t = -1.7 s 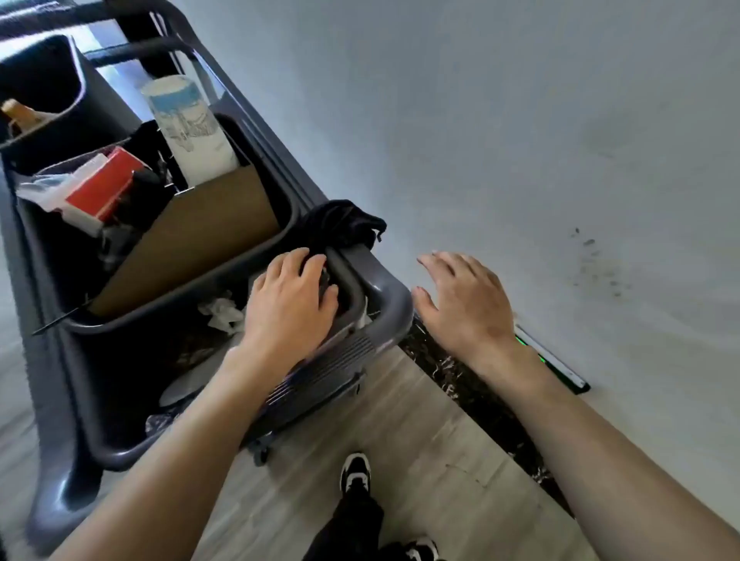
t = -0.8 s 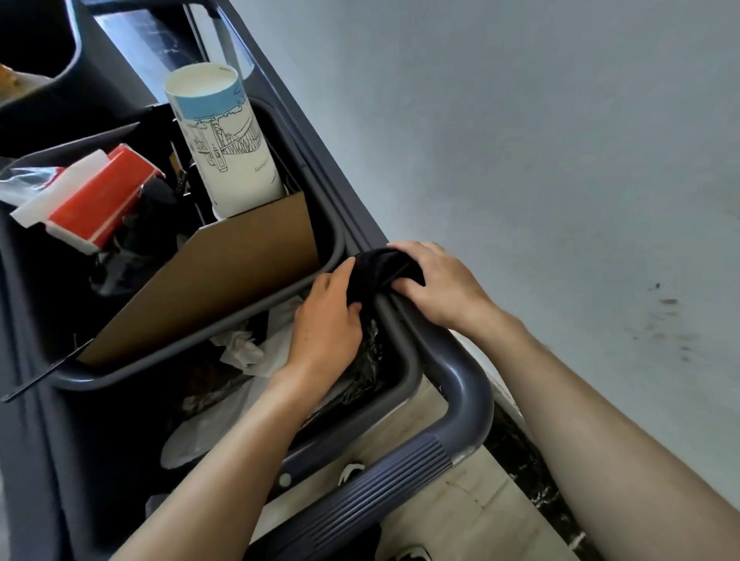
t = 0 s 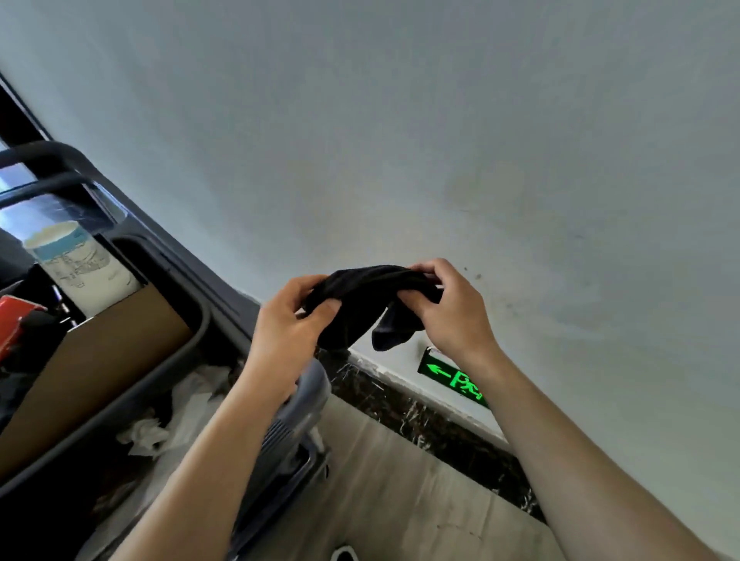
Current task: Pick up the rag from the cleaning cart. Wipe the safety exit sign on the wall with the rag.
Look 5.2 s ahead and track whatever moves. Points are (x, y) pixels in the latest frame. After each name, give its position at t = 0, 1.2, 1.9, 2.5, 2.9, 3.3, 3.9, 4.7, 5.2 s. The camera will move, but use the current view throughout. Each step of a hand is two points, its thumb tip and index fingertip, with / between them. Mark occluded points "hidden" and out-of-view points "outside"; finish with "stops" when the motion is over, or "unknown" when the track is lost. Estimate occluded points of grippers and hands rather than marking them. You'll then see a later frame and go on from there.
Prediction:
black cloth rag: (370, 297) (588, 367) (520, 381) (513, 396) (507, 387) (465, 359) (426, 360) (463, 379) (476, 386)
left hand: (341, 300)/(338, 280) (551, 369)/(569, 356) (484, 366)/(491, 364) (493, 325)/(506, 312) (499, 316)/(516, 305) stops
right hand: (408, 287)/(412, 274) (578, 363)/(585, 353) (511, 377)/(518, 368) (504, 398)/(513, 385) (494, 388)/(511, 381) (460, 367)/(472, 355) (433, 377)/(436, 357) (466, 397)/(471, 375) (483, 403)/(486, 381)

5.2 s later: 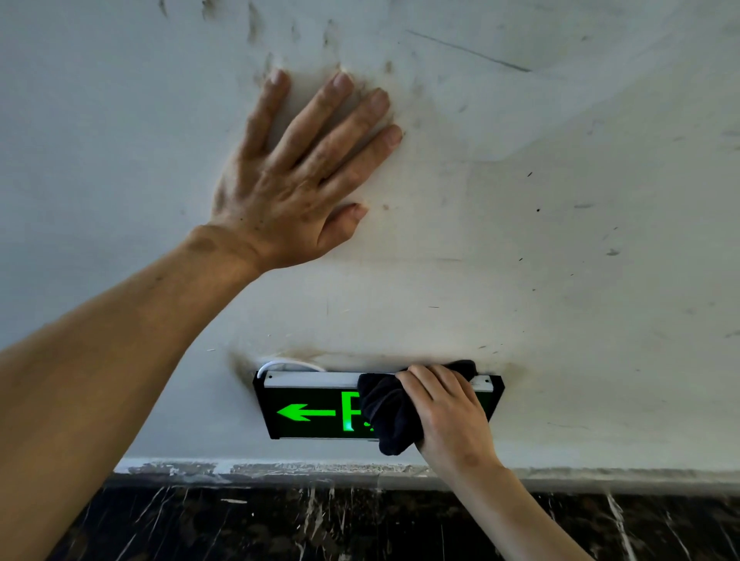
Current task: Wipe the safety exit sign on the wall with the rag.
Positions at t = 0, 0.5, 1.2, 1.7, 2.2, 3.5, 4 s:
black cloth rag: (391, 405) (412, 400) (427, 404) (467, 471) (530, 457) (507, 414) (484, 450)
right hand: (418, 436)/(403, 383) (429, 431)/(429, 386) (453, 433)/(448, 394) (462, 489)/(463, 441) (517, 451)/(544, 421) (487, 405)/(514, 385) (474, 438)/(488, 414)

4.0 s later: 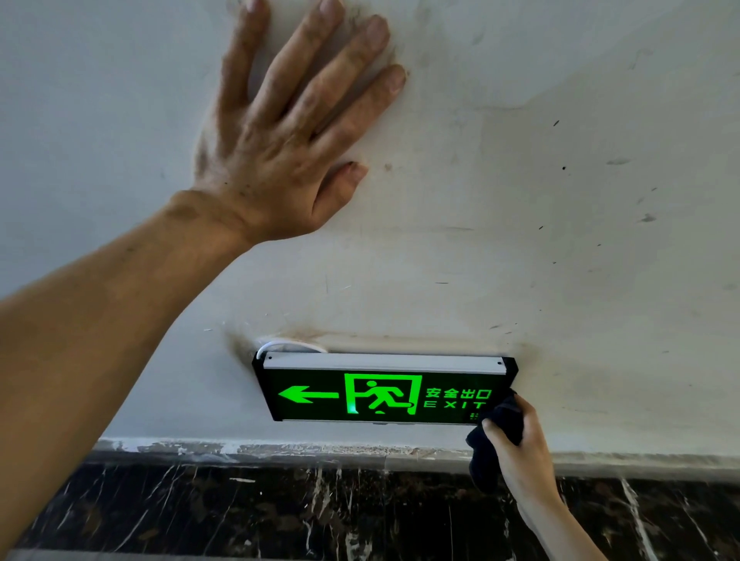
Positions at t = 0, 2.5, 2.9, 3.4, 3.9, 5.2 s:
black cloth rag: (495, 434) (296, 474) (480, 447) (470, 407) (346, 403) (331, 430)
right hand: (485, 421)/(500, 397) (303, 484)/(303, 451) (492, 442)/(499, 413) (476, 392)/(497, 379) (352, 390)/(363, 377) (338, 427)/(345, 411)

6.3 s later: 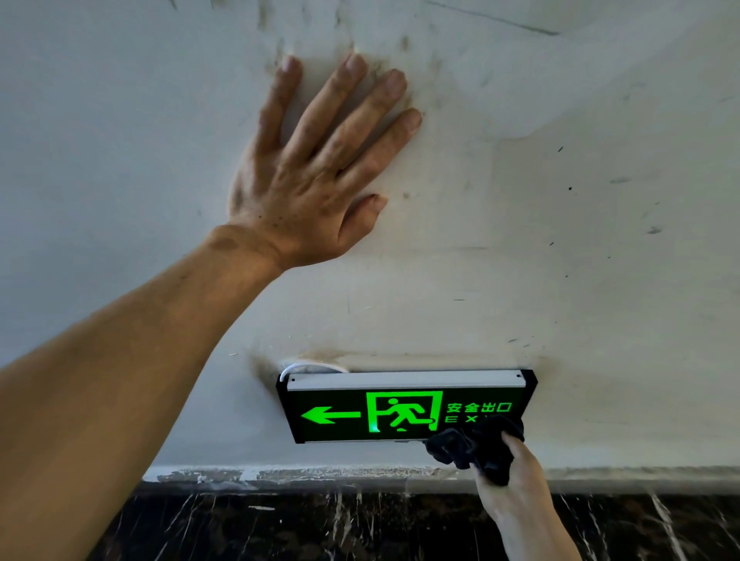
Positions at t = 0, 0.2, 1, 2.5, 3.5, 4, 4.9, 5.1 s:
black cloth rag: (466, 438) (482, 435) (511, 426) (215, 405) (270, 407) (288, 447) (370, 464) (355, 408)
left hand: (377, 175)/(394, 92) (376, 174)/(396, 91) (371, 176)/(394, 86) (210, 403)/(198, 401) (273, 431)/(269, 403) (276, 467)/(285, 429) (348, 450)/(356, 419) (316, 393)/(348, 373)

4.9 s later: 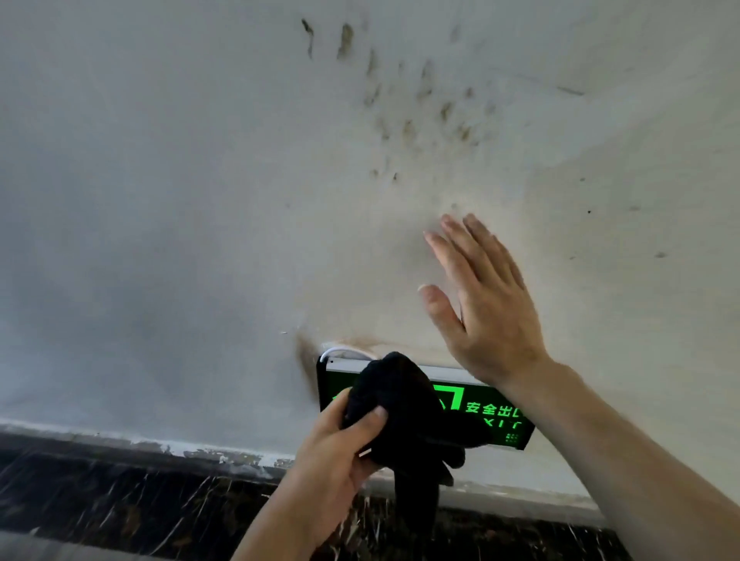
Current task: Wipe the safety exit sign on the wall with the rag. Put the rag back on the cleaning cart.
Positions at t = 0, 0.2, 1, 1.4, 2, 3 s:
black cloth rag: (405, 426) (399, 372) outside hidden hidden hidden
left hand: (388, 410)/(394, 389) (370, 355)/(394, 345) outside unknown
right hand: (425, 290)/(430, 241) (429, 373)/(431, 309) outside unknown

